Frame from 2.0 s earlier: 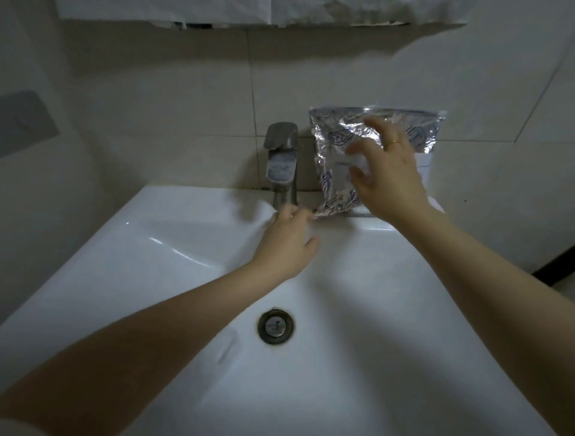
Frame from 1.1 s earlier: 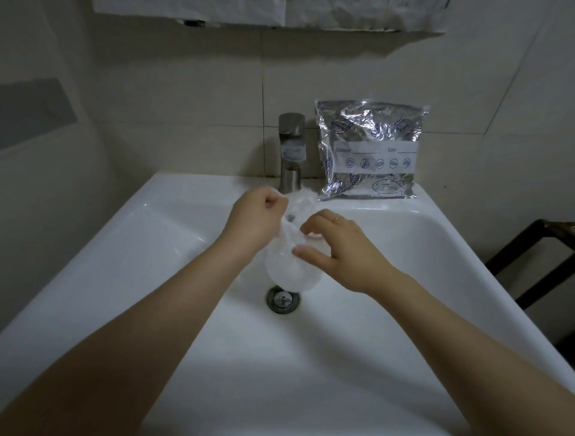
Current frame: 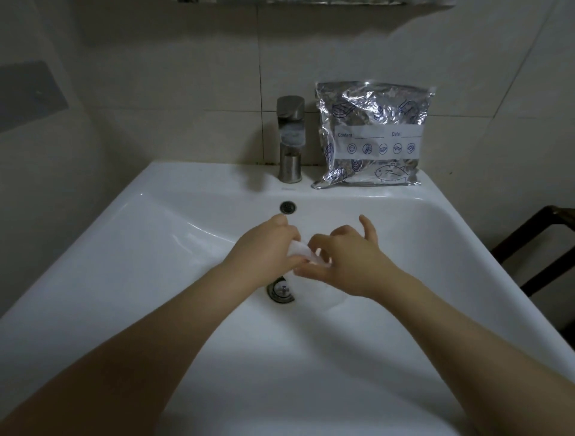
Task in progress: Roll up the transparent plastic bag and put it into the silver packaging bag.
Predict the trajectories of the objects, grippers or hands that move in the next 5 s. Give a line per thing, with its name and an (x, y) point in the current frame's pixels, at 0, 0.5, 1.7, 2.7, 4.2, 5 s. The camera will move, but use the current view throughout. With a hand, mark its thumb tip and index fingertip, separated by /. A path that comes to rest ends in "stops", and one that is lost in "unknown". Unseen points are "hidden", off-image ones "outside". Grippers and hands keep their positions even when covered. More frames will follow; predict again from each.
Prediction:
transparent plastic bag: (313, 274) (314, 229) (324, 242) (370, 139) (337, 182) (340, 171)
left hand: (306, 252)/(299, 233) (283, 236)/(271, 229) (279, 220)/(277, 230) (293, 177)/(323, 194) (304, 226)/(315, 227) (312, 224)/(320, 220)
right hand: (295, 263)/(313, 257) (360, 226)/(346, 243) (386, 218)/(377, 220) (331, 205)/(324, 185) (349, 225)/(339, 231) (354, 220)/(350, 219)

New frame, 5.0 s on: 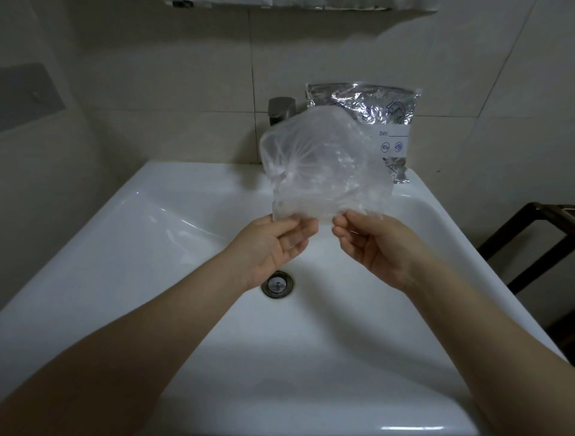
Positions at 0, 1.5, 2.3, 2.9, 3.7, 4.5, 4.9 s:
transparent plastic bag: (325, 166) (324, 198) (336, 245) (332, 233) (335, 231) (325, 239) (325, 234)
left hand: (302, 219)/(310, 215) (297, 222)/(302, 221) (270, 231)/(284, 231) (306, 218)/(288, 209) (293, 220)/(296, 212) (303, 228)/(308, 214) (305, 227)/(312, 207)
right hand: (342, 215)/(339, 214) (351, 220)/(351, 211) (398, 233)/(386, 234) (353, 220)/(376, 208) (364, 216)/(361, 209) (340, 238)/(352, 226) (349, 224)/(348, 223)

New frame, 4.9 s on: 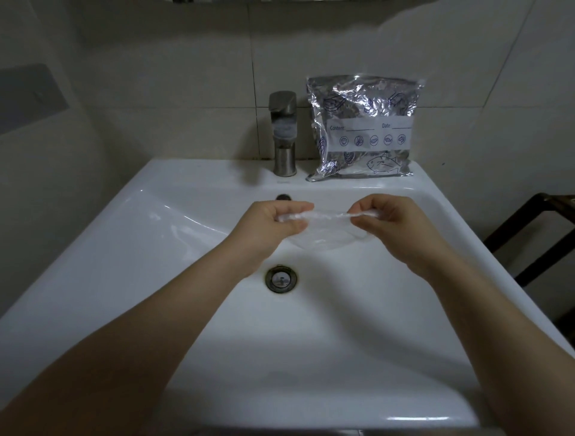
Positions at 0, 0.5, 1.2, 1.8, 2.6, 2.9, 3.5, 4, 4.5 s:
transparent plastic bag: (328, 227) (329, 233) (326, 231) (329, 231) (325, 237) (327, 224) (327, 234) (325, 239) (312, 227)
left hand: (308, 221)/(314, 200) (303, 215)/(312, 206) (317, 232)/(320, 210) (316, 230)/(321, 225) (323, 243)/(319, 232) (321, 240)/(329, 216) (321, 235)/(327, 232) (315, 237)/(314, 227) (332, 227)/(334, 237)
right hand: (352, 217)/(350, 217) (355, 217)/(348, 213) (332, 234)/(350, 221) (341, 229)/(347, 231) (330, 233)/(336, 237) (335, 234)/(341, 221) (331, 235)/(332, 230) (334, 241)/(337, 243) (321, 230)/(321, 239)

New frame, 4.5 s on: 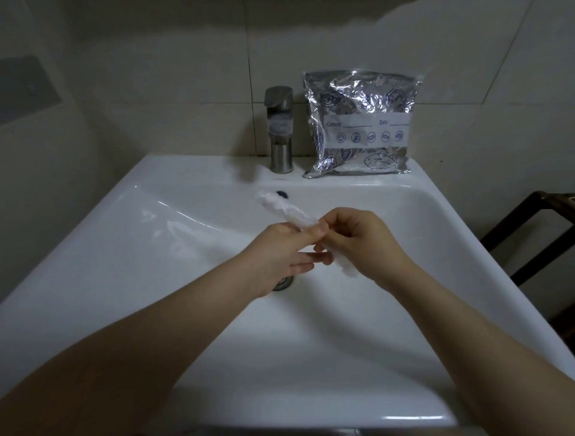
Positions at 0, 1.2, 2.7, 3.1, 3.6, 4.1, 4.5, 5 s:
transparent plastic bag: (307, 225) (281, 206) (299, 212) (301, 212) (304, 209) (310, 216) (302, 205) (299, 224)
left hand: (327, 225)/(329, 235) (299, 223)/(308, 220) (308, 236)/(325, 237) (307, 219)/(330, 225) (316, 232)/(319, 224) (314, 239)/(325, 230) (308, 230)/(323, 217) (304, 222)/(312, 231)
right hand: (315, 228)/(316, 237) (299, 249)/(298, 252) (304, 246)/(311, 236) (305, 244)/(310, 228) (317, 232)/(311, 234) (319, 234)/(323, 231) (315, 230)/(317, 221) (316, 240)/(309, 234)

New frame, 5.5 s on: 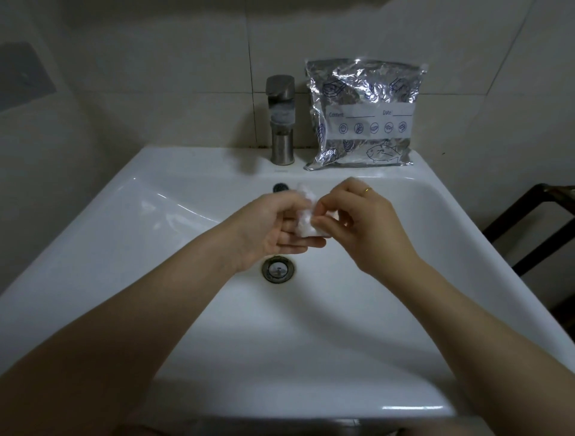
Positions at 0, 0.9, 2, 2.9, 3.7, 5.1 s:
transparent plastic bag: (309, 218) (315, 221) (327, 219) (357, 107) (364, 135) hidden
silver zip packaging bag: (364, 114) (364, 114) (364, 114) (369, 116) (337, 235) (321, 243)
left hand: (312, 207)/(326, 219) (309, 215)/(316, 208) (322, 218)/(332, 215) (340, 72)/(343, 49) (348, 151)/(346, 155) (301, 194)/(297, 203)
right hand: (313, 216)/(314, 218) (318, 214)/(318, 218) (324, 228)/(310, 193) (348, 111)/(354, 105) (353, 120)/(365, 133) (327, 173)/(323, 169)

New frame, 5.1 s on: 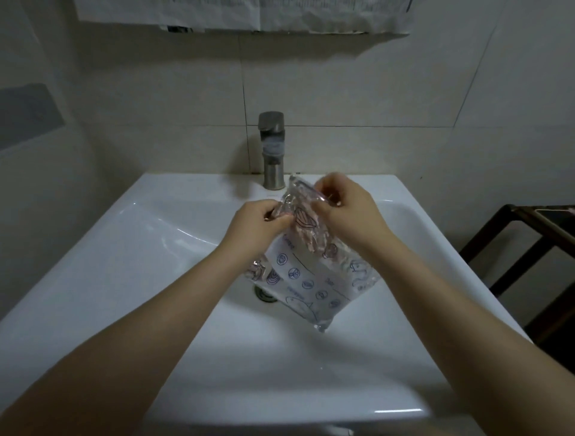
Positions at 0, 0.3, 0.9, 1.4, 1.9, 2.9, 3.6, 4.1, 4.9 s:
silver zip packaging bag: (310, 261) (315, 241) (315, 233) (255, 178) (270, 185) (312, 231) (316, 248) (320, 264) (353, 256)
left hand: (290, 216)/(287, 224) (280, 213)/(276, 212) (253, 218)/(250, 218) (247, 213)/(258, 201) (271, 218)/(285, 225) (256, 216)/(253, 211) (255, 224)/(261, 228) (355, 182)/(352, 184) (281, 218)/(275, 225)
right hand: (313, 198)/(310, 194) (316, 155)/(318, 175) (352, 153)/(346, 163) (340, 162)/(344, 158) (341, 158)/(328, 160) (370, 180)/(363, 181) (359, 185)/(348, 192) (344, 190)/(342, 191) (402, 189)/(399, 194)

